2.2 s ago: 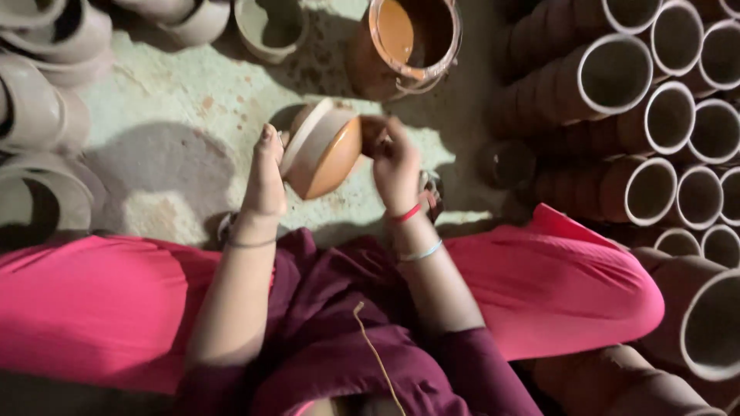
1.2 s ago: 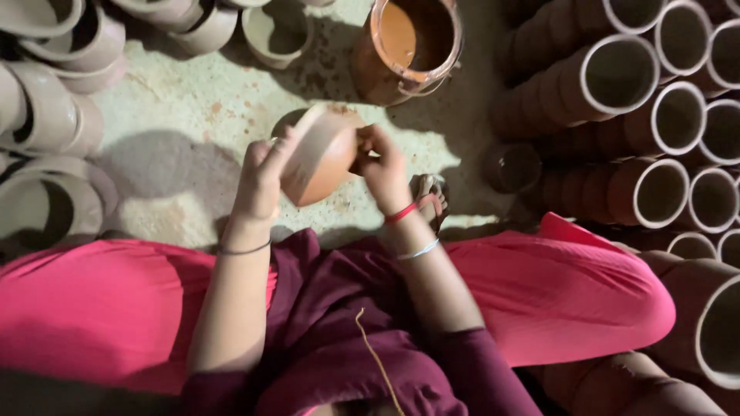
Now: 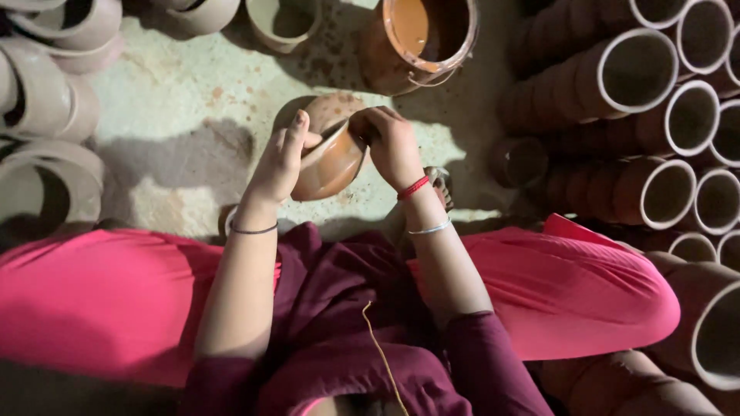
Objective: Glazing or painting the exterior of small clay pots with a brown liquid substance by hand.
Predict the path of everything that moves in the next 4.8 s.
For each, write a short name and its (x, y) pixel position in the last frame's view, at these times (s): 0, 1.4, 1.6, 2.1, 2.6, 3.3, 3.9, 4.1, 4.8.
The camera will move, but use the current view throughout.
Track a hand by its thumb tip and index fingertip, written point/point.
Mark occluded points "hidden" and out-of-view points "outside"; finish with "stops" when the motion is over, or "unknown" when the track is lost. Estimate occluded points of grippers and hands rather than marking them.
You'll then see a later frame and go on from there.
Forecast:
small clay pot: (328, 159) (324, 125) (320, 113) (326, 115) (327, 130) (337, 127) (336, 127) (340, 129) (344, 127)
small brown-soaked sponge: (361, 127) (357, 103) (352, 114) (375, 135) (370, 139) (342, 108) (382, 142) (381, 88) (398, 97)
left hand: (299, 118)/(326, 151) (349, 158)/(346, 108) (302, 135)/(331, 99) (237, 116)/(293, 97) (275, 103)/(319, 98) (353, 163)/(352, 166) (346, 162)/(347, 166) (318, 115)/(309, 103) (257, 110)/(273, 119)
right hand: (368, 134)/(355, 118) (371, 121)/(354, 101) (349, 132)/(342, 114) (367, 146)/(356, 131) (370, 151)/(366, 130) (349, 117)/(333, 101) (391, 145)/(370, 138) (377, 101)/(374, 76) (404, 114)/(390, 105)

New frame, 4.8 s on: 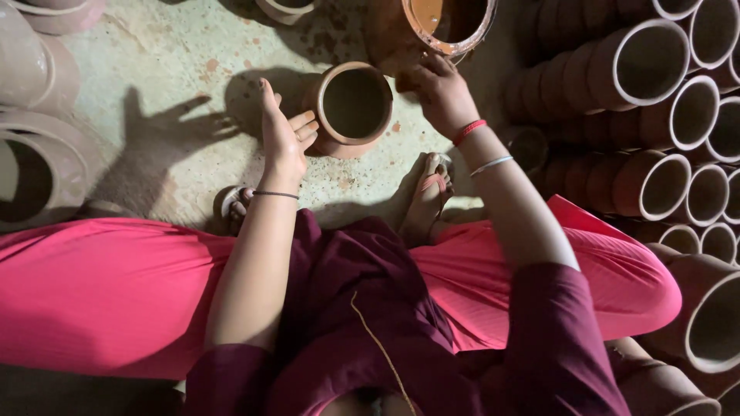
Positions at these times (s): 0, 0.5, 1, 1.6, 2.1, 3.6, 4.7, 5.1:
small clay pot: (351, 107) (351, 107) (385, 113) (536, 165) (542, 159) (559, 149) stops
small clay pot: (25, 179) (25, 179) hidden hidden hidden (2, 175) (251, 145) (283, 87)
small brown-soaked sponge: (409, 76) (397, 149) (413, 153) (486, 173) (492, 163) (421, 29) (437, 4) (426, 64)
left hand: (260, 84)/(274, 96) (262, 85)/(284, 96) (314, 103)/(289, 92) (339, 139)/(313, 91) (339, 132)/(338, 90) (107, 127)/(19, 142) (243, 106)/(249, 105) (272, 56)/(272, 54)
right hand: (414, 96)/(401, 85) (398, 126)/(387, 136) (417, 124)/(409, 140) (512, 165)/(505, 168) (515, 160)/(507, 158) (434, 29)/(431, 9) outside (455, 37)/(446, 42)

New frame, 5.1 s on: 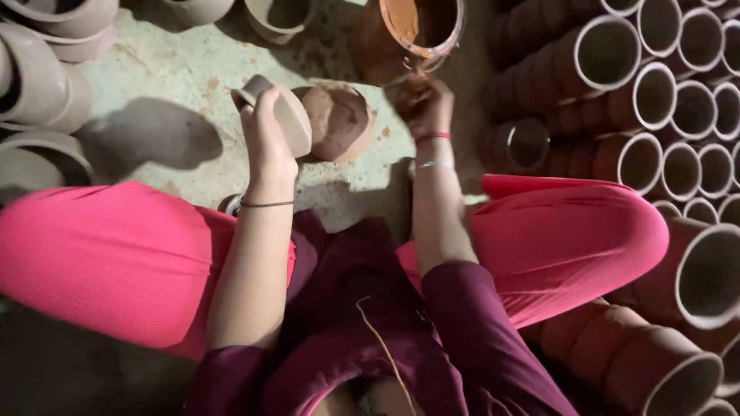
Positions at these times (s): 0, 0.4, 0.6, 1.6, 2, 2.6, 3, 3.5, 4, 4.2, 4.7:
small clay pot: (277, 118) (279, 120) (282, 118) (324, 138) (324, 143) (328, 147) (331, 155) (326, 155) (316, 160) (335, 146) (329, 156)
small brown-soaked sponge: (409, 97) (385, 135) (372, 141) (428, 89) (359, 143) (361, 130) (377, 141) (366, 138) (354, 147) (376, 142) (374, 146)
left hand: (268, 91)/(269, 89) (241, 99)/(253, 91) (232, 101)/(248, 92) (268, 137)/(291, 116) (278, 137)/(295, 120) (290, 135)/(302, 118) (279, 140)/(307, 124) (292, 139)/(319, 127) (283, 119)/(308, 118) (307, 125)/(325, 136) (318, 139)/(314, 156)
right hand: (435, 74)/(427, 79) (390, 110)/(386, 120) (370, 122)/(370, 131) (410, 98)/(438, 70) (367, 162)/(350, 139) (364, 148)/(355, 125) (378, 145)/(366, 125) (370, 154)/(355, 131) (359, 162)/(349, 135) (368, 150)/(363, 132) (369, 155)/(362, 138)

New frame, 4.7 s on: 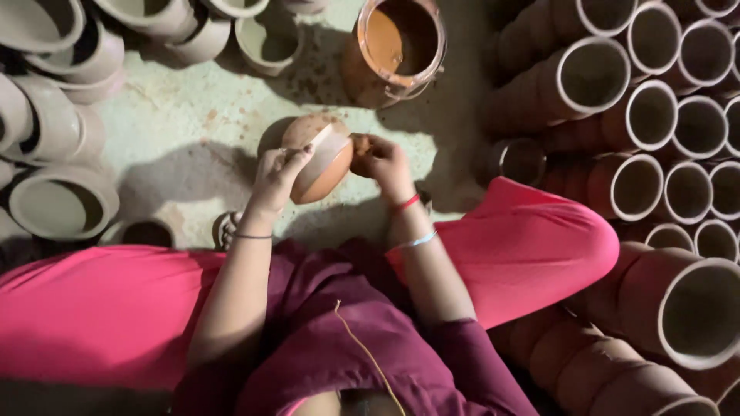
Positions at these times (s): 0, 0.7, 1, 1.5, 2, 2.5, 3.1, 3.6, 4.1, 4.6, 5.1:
small clay pot: (318, 163) (301, 164) (325, 176) (324, 156) (321, 146) (323, 142) (317, 148) (317, 146) (320, 155) (301, 153) (306, 155)
small brown-soaked sponge: (362, 150) (316, 172) (350, 143) (336, 178) (355, 176) (360, 164) (350, 137) (354, 163) (352, 174) (344, 167) (375, 155)
left hand: (305, 146)/(305, 163) (287, 132)/(308, 142) (293, 133)/(338, 156) (257, 136)/(322, 130) (256, 141)/(328, 125) (278, 152)/(321, 133) (316, 166)/(339, 132) (304, 173)/(322, 132) (254, 155)/(313, 136) (247, 129)/(285, 122) (345, 166)/(349, 163)
right hand: (357, 159)/(349, 143) (335, 184)/(316, 164) (352, 146)/(345, 136) (341, 193)/(326, 171) (354, 186)/(344, 174) (360, 172)/(351, 156) (355, 154)/(344, 137) (360, 165)/(348, 154) (347, 187)/(331, 170) (340, 172)/(338, 154) (362, 161)/(368, 142)

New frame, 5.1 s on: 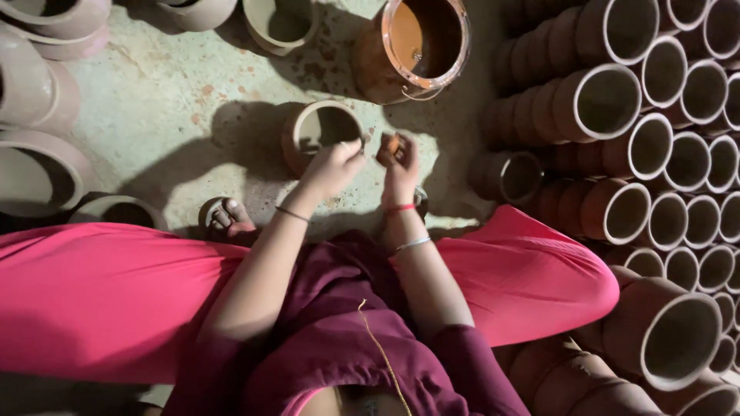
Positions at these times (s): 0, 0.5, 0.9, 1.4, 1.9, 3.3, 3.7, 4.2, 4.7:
small clay pot: (323, 139) (331, 136) (340, 135) (339, 135) (343, 132) (522, 184) (523, 184) (532, 180) (571, 184)
small brown-soaked sponge: (392, 148) (349, 111) (369, 123) (358, 160) (376, 167) hidden hidden (490, 174) (480, 38)
left hand: (363, 156)/(364, 153) (348, 171)/(353, 161) (316, 134)/(313, 113) (259, 109)/(275, 124) (271, 110)/(286, 122) (314, 128)/(313, 124) (319, 133)/(316, 128) (320, 130)/(319, 125) (320, 114)/(318, 102)
right hand: (377, 152)/(385, 134) (351, 121)/(336, 114) (369, 138)/(369, 117) (369, 167)/(348, 160) (369, 141)/(369, 155) (497, 183)/(493, 182) (501, 185)/(495, 179) (517, 178)/(500, 172) (472, 56)/(491, 37)

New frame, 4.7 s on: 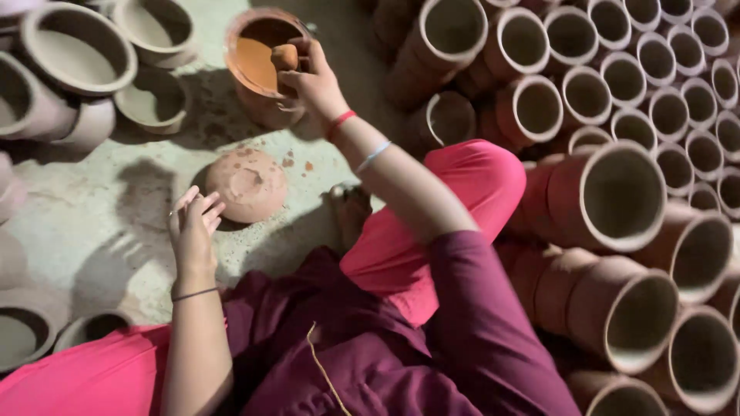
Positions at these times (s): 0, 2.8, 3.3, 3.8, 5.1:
small clay pot: (95, 330) (95, 330) (95, 330) (95, 330) (99, 348)
small brown-soaked sponge: (286, 57) (264, 126) (254, 121) (252, 92) (241, 69)
right hand: (290, 74)/(295, 49) (270, 122)/(262, 112) (263, 121)/(250, 110) (260, 92)/(248, 78) (245, 69)/(222, 55)

